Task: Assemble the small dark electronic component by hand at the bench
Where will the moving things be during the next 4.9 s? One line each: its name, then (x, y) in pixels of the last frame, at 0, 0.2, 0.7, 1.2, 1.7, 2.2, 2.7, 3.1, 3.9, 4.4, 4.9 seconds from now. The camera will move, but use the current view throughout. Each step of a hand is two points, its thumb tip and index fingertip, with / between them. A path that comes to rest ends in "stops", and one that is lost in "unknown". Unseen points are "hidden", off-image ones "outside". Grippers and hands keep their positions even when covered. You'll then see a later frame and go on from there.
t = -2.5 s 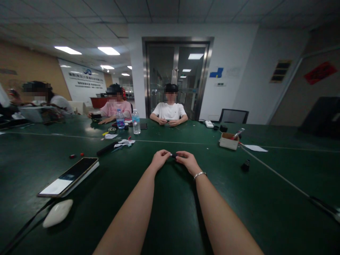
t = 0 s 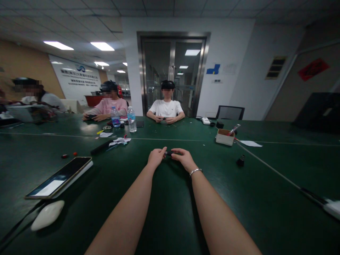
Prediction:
left hand: (166, 147)/(165, 157) (166, 147)/(166, 153) (168, 150)/(167, 150) (167, 149)/(166, 154) (167, 149)/(166, 155) (167, 147)/(165, 157) (167, 147)/(164, 158) (166, 147)/(167, 152) (167, 147)/(165, 154) (166, 146)/(164, 156) (166, 148)/(167, 147)

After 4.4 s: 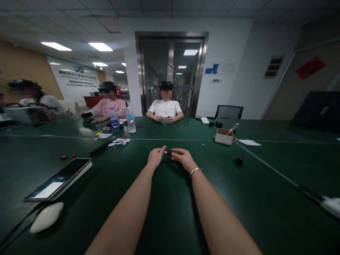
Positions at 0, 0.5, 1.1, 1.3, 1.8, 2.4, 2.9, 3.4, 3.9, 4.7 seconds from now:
left hand: (166, 146)/(164, 156) (166, 148)/(166, 147) (166, 149)/(166, 152) (166, 148)/(165, 153) (166, 147)/(165, 155) (166, 147)/(166, 151) (166, 147)/(166, 154) (166, 147)/(167, 149) (166, 149)/(168, 147) (168, 149)/(170, 150)

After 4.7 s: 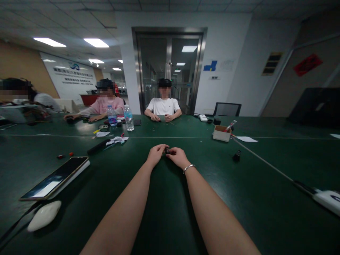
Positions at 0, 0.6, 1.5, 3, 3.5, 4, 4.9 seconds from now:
small black component: (166, 151) (169, 151) (167, 151) hidden hidden hidden (107, 156)
small black component: (237, 156) (237, 156) (237, 156) hidden (174, 150) stops

